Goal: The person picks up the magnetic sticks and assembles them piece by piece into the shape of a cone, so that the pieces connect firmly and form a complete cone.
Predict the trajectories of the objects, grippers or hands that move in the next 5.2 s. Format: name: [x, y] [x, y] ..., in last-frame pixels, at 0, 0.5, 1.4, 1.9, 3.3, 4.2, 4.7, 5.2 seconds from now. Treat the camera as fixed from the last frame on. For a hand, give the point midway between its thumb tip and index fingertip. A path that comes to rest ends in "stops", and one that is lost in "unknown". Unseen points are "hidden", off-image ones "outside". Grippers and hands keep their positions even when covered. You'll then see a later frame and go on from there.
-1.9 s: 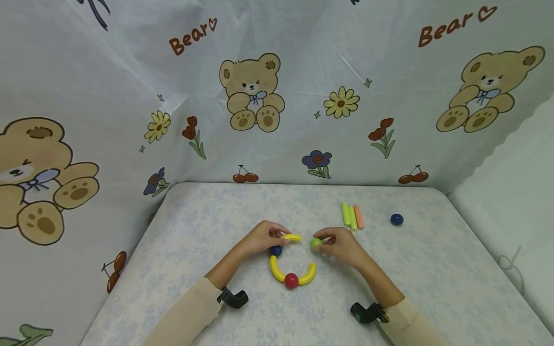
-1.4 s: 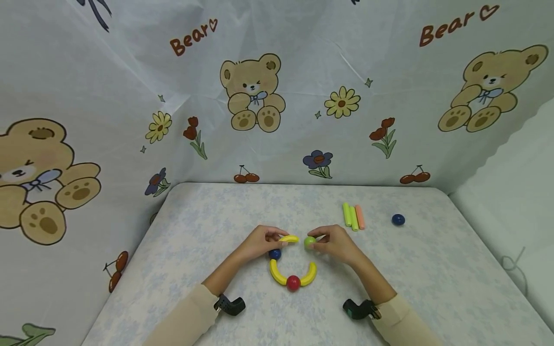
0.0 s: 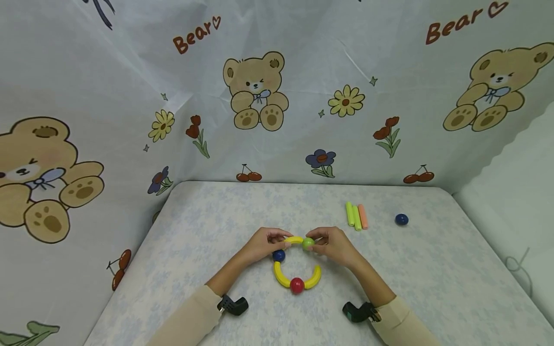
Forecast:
right hand: [310, 245] [318, 242] [325, 277] [320, 276] [320, 259] stops

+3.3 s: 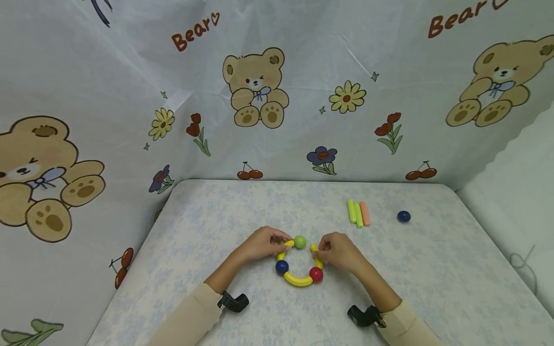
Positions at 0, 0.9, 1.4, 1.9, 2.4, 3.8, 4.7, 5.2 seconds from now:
right hand: [322, 256] [322, 256] [321, 253] [320, 252] [325, 245] [373, 213] [370, 219] [374, 218]

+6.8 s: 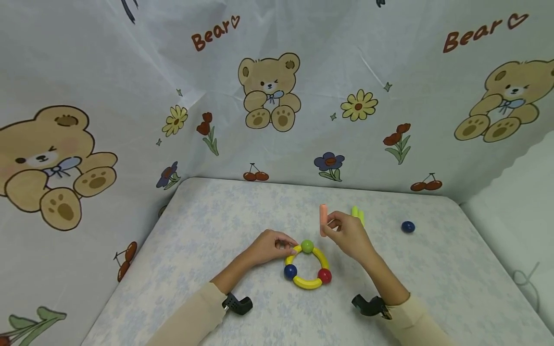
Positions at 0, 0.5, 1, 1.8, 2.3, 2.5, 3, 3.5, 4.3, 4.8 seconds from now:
pink magnetic stick: [323, 220] [311, 226] [313, 229] [311, 232] stops
right hand: [327, 227] [315, 233] [316, 236] [314, 238] [314, 238] [319, 236] [345, 220] [364, 216] [364, 225] [370, 231]

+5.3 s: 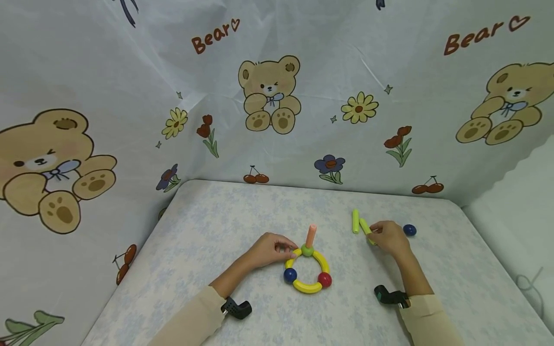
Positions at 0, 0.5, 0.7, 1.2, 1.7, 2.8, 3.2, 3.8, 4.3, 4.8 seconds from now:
lime green magnetic stick: [367, 231] [370, 236] [370, 236] [363, 227] [348, 229] [326, 251] [324, 256] stops
right hand: [375, 234] [378, 241] [378, 241] [369, 231] [352, 232] [329, 256] [327, 261] [326, 263] [333, 271] [326, 272]

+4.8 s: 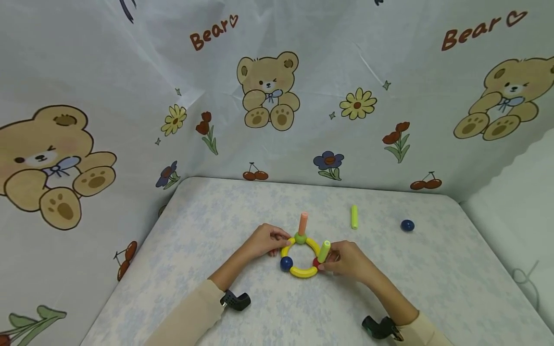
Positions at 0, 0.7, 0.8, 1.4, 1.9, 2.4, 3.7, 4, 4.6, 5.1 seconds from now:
green magnetic ball: [300, 238] [295, 243] [294, 246] stops
pink magnetic stick: [303, 224] [296, 229] [295, 232] stops
lime green magnetic stick: [324, 252] [330, 242] [331, 241] [329, 230] stops
lime green magnetic stick: [354, 217] [354, 217] [354, 217] [354, 217] [354, 217] [354, 217] [353, 223] [352, 232] [344, 241] [335, 247]
left hand: [295, 243] [293, 251] [292, 253] [292, 257] [285, 243] [291, 243] [295, 246] stops
right hand: [325, 267] [330, 259] [331, 256] [330, 245] [338, 238] [364, 215] [357, 228] [356, 237] [348, 245] [340, 254]

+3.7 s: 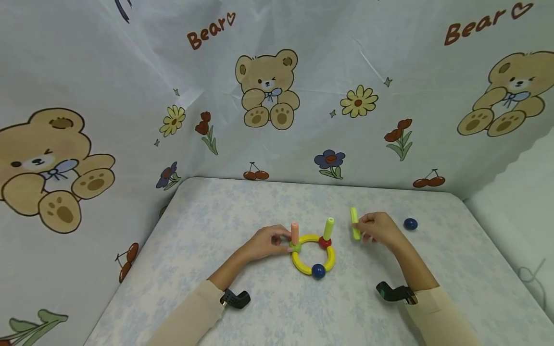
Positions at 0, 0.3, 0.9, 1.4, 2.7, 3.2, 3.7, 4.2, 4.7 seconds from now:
lime green magnetic stick: [355, 223] [353, 232] [346, 241] [337, 247] [324, 259] stops
right hand: [359, 227] [358, 236] [350, 245] [342, 254] [327, 267] [329, 265] [361, 236] [416, 212] [419, 219]

